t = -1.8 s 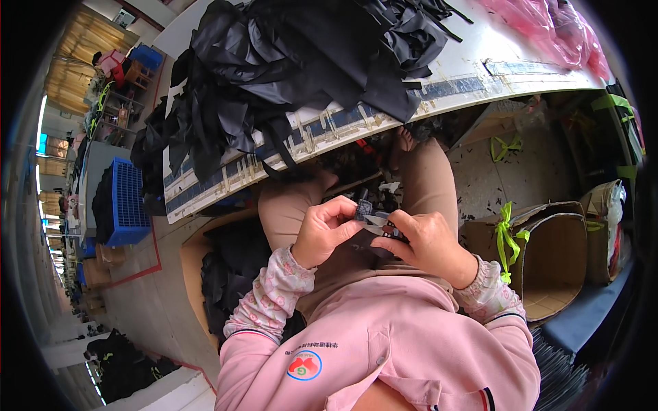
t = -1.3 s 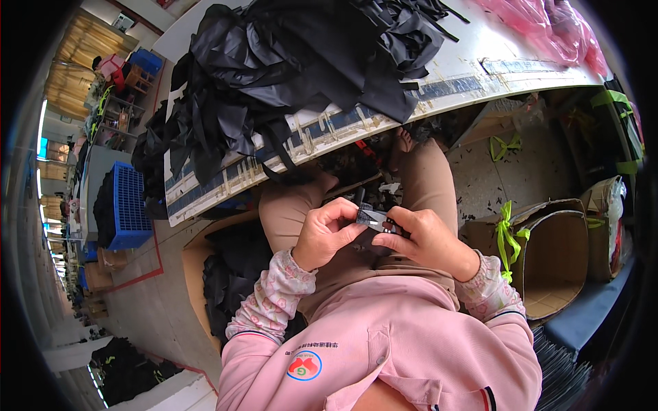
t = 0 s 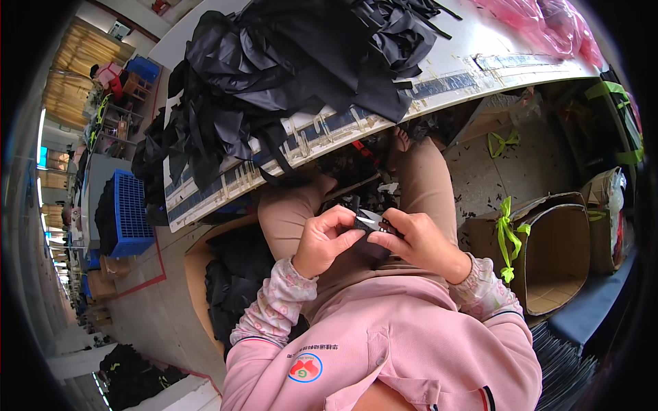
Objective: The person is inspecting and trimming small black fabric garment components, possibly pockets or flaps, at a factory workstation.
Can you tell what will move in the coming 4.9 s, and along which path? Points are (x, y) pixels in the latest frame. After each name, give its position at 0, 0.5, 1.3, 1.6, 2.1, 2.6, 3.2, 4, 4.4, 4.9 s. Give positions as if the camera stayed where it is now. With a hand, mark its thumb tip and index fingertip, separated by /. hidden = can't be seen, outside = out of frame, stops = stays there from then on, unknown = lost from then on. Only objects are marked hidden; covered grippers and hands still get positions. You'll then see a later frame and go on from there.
small metal thread snips: (380, 224) (384, 229) (386, 226) (386, 215) (383, 232) (391, 224) (391, 230) (381, 246) (383, 250) (398, 182)
black fabric piece: (363, 240) (363, 241) (367, 242) (374, 239) (372, 248) (375, 244) (374, 245) (379, 267) (381, 268) (304, 243)
right hand: (375, 238)/(395, 232) (380, 247)/(403, 237) (381, 243)/(403, 232) (382, 232)/(401, 229) (381, 250)/(403, 238) (387, 241)/(410, 232) (388, 247)/(410, 236) (388, 262)/(401, 243) (390, 264)/(404, 247) (396, 196)/(405, 189)

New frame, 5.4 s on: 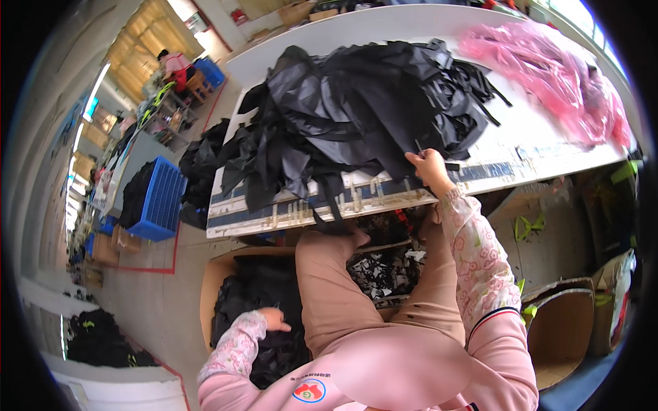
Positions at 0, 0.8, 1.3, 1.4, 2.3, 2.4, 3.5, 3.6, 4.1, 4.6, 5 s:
small metal thread snips: (421, 152) (425, 184) (430, 193) (421, 191) (417, 244) (415, 259) (462, 258) (423, 272) (414, 264) stops
black fabric piece: (396, 134) (362, 175) (360, 183) (350, 185) (376, 287) (378, 283) (398, 249) (397, 250) (394, 260) (389, 267) (390, 264)
left hand: (291, 331)/(280, 324) (284, 348)/(280, 340) (276, 358)/(272, 354) (271, 354)/(267, 350) (359, 256)/(384, 259) (359, 255)/(385, 258) (375, 257)/(365, 233) (380, 261)/(367, 232) (376, 265)/(383, 254) (377, 265)/(382, 255) (386, 281)/(387, 265)
right hand: (408, 156)/(419, 163) (412, 188)/(422, 195) (418, 191)/(428, 199) (406, 194)/(416, 201) (406, 255)/(405, 240) (407, 269)/(403, 256) (435, 249)/(448, 225) (403, 263)/(415, 236) (399, 264)/(403, 256) (395, 269)/(401, 264) (395, 266)/(404, 263)

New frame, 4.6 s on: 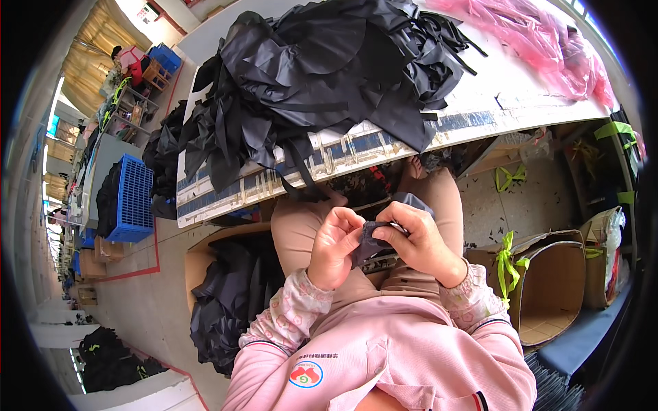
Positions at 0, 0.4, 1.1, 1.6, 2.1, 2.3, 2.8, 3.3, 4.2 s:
small metal thread snips: (401, 228) (399, 226) (394, 212) (378, 235) (370, 237) (369, 236) (375, 237) (391, 235) (387, 246)
black fabric piece: (372, 236) (373, 233) (371, 242) (358, 211) (361, 210) (363, 211) (365, 212) (368, 224) (376, 235)
left hand: (358, 232)/(362, 219) (370, 248)/(369, 231) (365, 248)/(366, 238) (350, 228)/(347, 221) (357, 237)/(353, 229) (359, 240)/(356, 232) (364, 244)/(361, 236) (363, 247)/(365, 240) (368, 263)/(372, 254)
right hand: (378, 234)/(384, 228) (379, 231)/(388, 226) (373, 236)/(372, 222) (374, 250)/(379, 249) (363, 253)/(380, 249) (363, 252)/(382, 247) (368, 251)/(383, 247) (384, 250)/(399, 249) (387, 263)/(405, 247)

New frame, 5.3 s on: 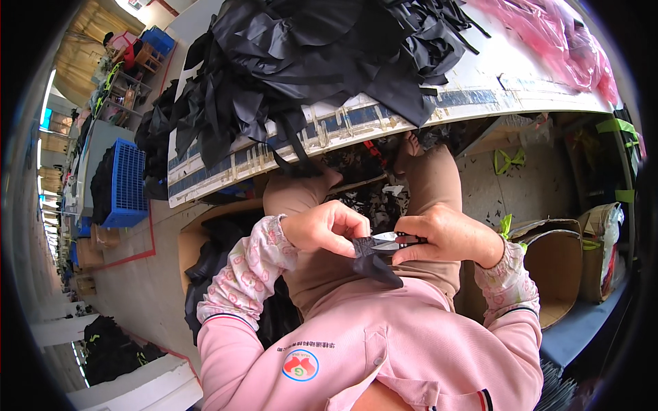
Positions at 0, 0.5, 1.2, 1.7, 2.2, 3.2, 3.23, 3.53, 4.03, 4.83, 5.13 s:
small metal thread snips: (394, 240) (388, 253) (388, 256) (388, 225) (390, 216) (426, 200) (425, 198) (398, 186) (401, 178) (426, 192) (426, 189)
black fabric piece: (372, 262) (374, 274) (374, 279) (374, 213) (371, 210) (286, 211) (270, 213) (193, 253) hidden hidden hidden
left hand: (355, 256)/(357, 253) (359, 269)/(361, 266) (361, 274)/(366, 272) (365, 222)/(372, 214) (365, 220)/(369, 212) (261, 196)/(256, 195) (237, 193)/(234, 195) (190, 274)/(186, 276) (256, 260)/(250, 253) (299, 99)/(276, 74) (305, 112)/(287, 88)
right hand: (398, 265)/(409, 241) (392, 274)/(403, 250) (392, 275)/(407, 254) (386, 242)/(405, 224) (387, 236)/(407, 220) (415, 211)/(431, 203) (418, 209)/(432, 200) (395, 197)/(404, 186) (401, 187)/(408, 180) (419, 187)/(423, 188) (421, 185)/(426, 190)

